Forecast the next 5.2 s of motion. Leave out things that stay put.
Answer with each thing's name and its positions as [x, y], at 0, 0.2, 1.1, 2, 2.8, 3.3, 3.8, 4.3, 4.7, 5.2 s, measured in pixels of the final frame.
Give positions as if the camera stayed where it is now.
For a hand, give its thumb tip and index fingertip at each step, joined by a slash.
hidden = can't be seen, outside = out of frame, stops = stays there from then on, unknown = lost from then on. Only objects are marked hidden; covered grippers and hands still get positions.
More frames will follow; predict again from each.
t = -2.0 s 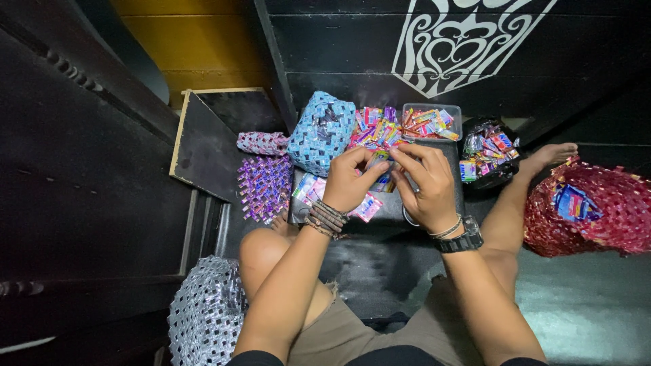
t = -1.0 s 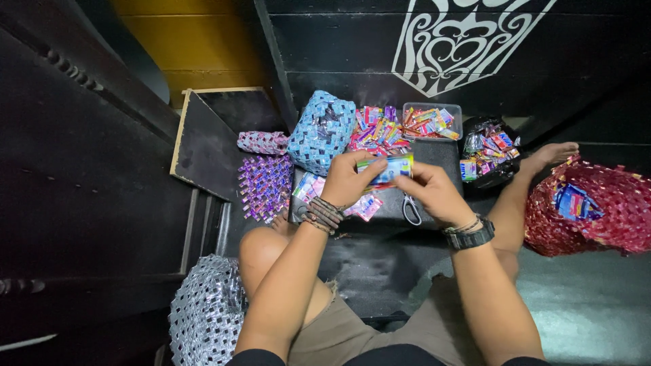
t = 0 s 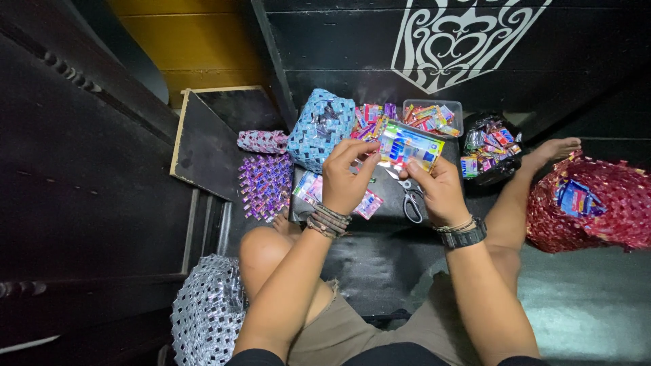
colorful Klin detergent sachet: [410, 148] [409, 149] [395, 172] [388, 163] [393, 143] [382, 181] [364, 162] [358, 158] [358, 152] [350, 151]
left hand: [379, 154]/[378, 146] [380, 156]/[379, 149] [392, 172]/[396, 185] [371, 158]/[387, 169] [397, 181]/[408, 163] [388, 176]/[377, 150] [368, 156]/[362, 159] [364, 149]/[360, 150] [359, 147]/[355, 150] [352, 144]/[347, 146]
right hand: [409, 163]/[406, 160] [410, 164]/[406, 164] [401, 188]/[397, 199] [409, 183]/[399, 178] [412, 157]/[406, 169] [403, 178]/[406, 183] [411, 193]/[417, 183] [412, 214]/[422, 196] [410, 213]/[418, 198] [400, 225]/[405, 190]

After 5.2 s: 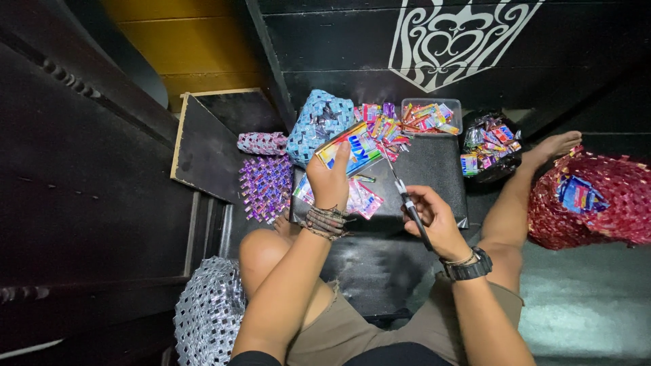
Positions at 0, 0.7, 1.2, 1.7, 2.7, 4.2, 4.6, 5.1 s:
colorful Klin detergent sachet: [350, 150] [357, 153] [358, 153] [363, 155] [368, 161] [375, 160] [365, 153] [365, 155]
left hand: [352, 143]/[347, 146] [359, 146]/[353, 154] [361, 145]/[354, 155] [365, 148]/[358, 157] [371, 153]/[364, 160] [375, 155]/[370, 159] [360, 149]/[357, 154] [358, 148]/[358, 152]
right hand: [402, 224]/[406, 189] [401, 220]/[406, 186] [401, 217]/[406, 187] [404, 215]/[410, 187] [404, 212]/[410, 187] [400, 194]/[406, 180] [401, 213]/[411, 195] [408, 208]/[418, 189]

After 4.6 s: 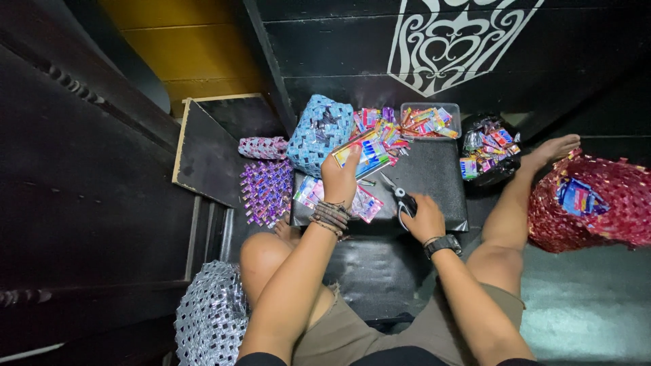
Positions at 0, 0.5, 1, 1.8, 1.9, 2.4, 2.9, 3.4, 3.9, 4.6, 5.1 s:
colorful Klin detergent sachet: [363, 155] [363, 156] [371, 159] [370, 158] [371, 159] [362, 162] [395, 163] [394, 172] [395, 177] stops
black-and-white handled scissors: [400, 194] [401, 196] [398, 208] stops
left hand: [359, 151]/[356, 156] [356, 149]/[356, 153] [368, 151]/[369, 159] [365, 152]/[366, 158] [366, 151]/[366, 158] [358, 151]/[358, 156] [388, 165]/[385, 167] [383, 173]/[378, 171] [389, 179]/[379, 184] [368, 163]/[385, 162] [387, 174]/[385, 173]
right hand: [399, 215]/[409, 196] [406, 209]/[417, 191] [391, 169]/[392, 150] [386, 171]/[388, 155] [390, 169]/[392, 152] [383, 172]/[381, 157] [401, 160]/[399, 172] [405, 166]/[408, 169] [404, 172]/[406, 173] [413, 185]/[399, 183] [418, 169]/[401, 162]

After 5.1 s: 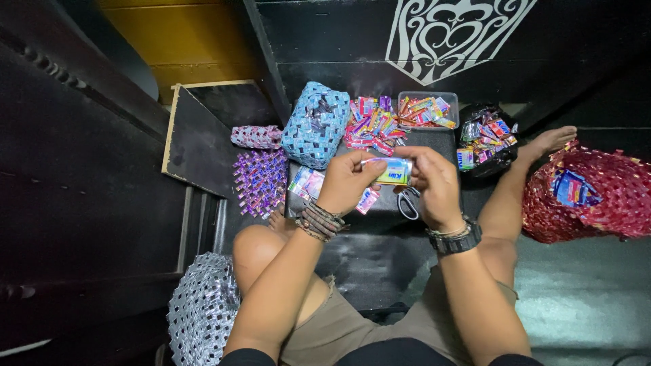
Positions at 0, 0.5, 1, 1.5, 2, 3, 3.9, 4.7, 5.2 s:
colorful Klin detergent sachet: [390, 171] [388, 174] [388, 174] [387, 170] [389, 165] [384, 165] [380, 160] [379, 156] [390, 159]
left hand: [383, 164]/[380, 162] [386, 167]/[383, 164] [384, 164]/[385, 164] [371, 160]/[374, 160] [375, 157]/[379, 158] [379, 158]/[378, 156] [362, 148]/[372, 153] [356, 144]/[363, 151] [378, 156]/[375, 154]
right hand: [415, 158]/[397, 151] [393, 157]/[394, 165] [392, 157]/[395, 162] [398, 150]/[399, 159] [404, 142]/[399, 157] [389, 152]/[391, 156] [401, 140]/[387, 150] [383, 177]/[382, 148] [416, 154]/[404, 156]

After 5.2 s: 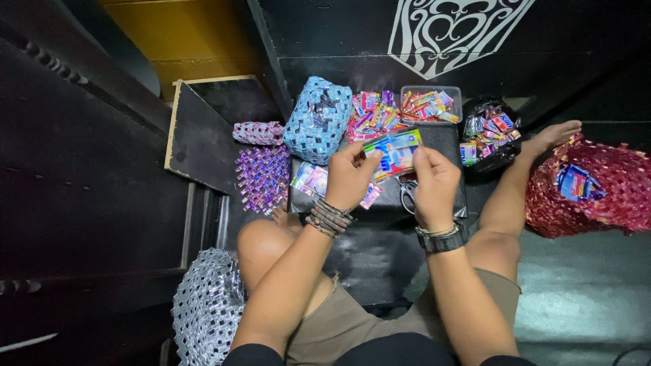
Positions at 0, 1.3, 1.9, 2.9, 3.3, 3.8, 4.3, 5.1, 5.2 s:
colorful Klin detergent sachet: [393, 156] [368, 142] [363, 138] [385, 150] [386, 149] [389, 150] [388, 155] [395, 162] [395, 162]
black-and-white handled scissors: [407, 191] [408, 190] [401, 209] [411, 200] [414, 201] stops
left hand: [381, 153]/[378, 150] [350, 145]/[350, 157] [343, 141]/[345, 163] [366, 150]/[369, 164] [367, 151]/[370, 165] [377, 157]/[374, 166] [377, 157]/[374, 181] [386, 160]/[385, 181] [385, 162]/[384, 184]
right hand: [419, 150]/[407, 152] [410, 214]/[418, 194] [397, 246]/[398, 207] [407, 230]/[405, 199] [408, 228]/[406, 200] stops

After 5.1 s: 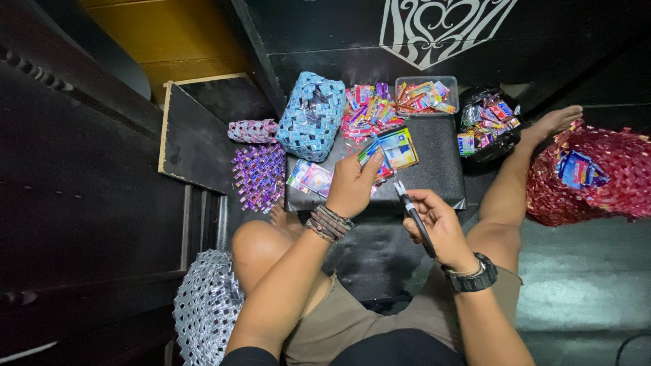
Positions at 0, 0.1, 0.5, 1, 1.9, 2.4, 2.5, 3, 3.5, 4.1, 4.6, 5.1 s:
colorful Klin detergent sachet: [388, 155] [388, 155] [394, 159] [386, 164] [387, 168] [380, 146] [380, 143] [351, 126] [337, 126] [345, 129] [369, 131] [377, 134]
black-and-white handled scissors: [403, 195] [403, 195] [405, 194] [402, 196] [400, 192] [391, 170] [391, 166] [420, 169] [404, 163] [418, 181] [418, 181] hidden
left hand: [378, 153]/[378, 175] [377, 155]/[377, 177] [382, 161]/[381, 181] [371, 149]/[375, 165] [376, 152]/[380, 162] [371, 137]/[374, 142] [371, 134]/[374, 138] [340, 115]/[343, 116] [331, 125]/[333, 121] [346, 136]/[346, 129] [356, 139]/[355, 133] [363, 132]/[362, 140]
right hand: [405, 220]/[405, 195] [405, 220]/[405, 195] [405, 219]/[406, 194] [403, 221]/[404, 196] [400, 213]/[400, 192] [390, 189]/[393, 174] [390, 183]/[392, 170] [415, 186]/[427, 173] [406, 183]/[416, 169] [352, 138]/[355, 121] [368, 135]/[371, 129] [390, 122]/[384, 155]

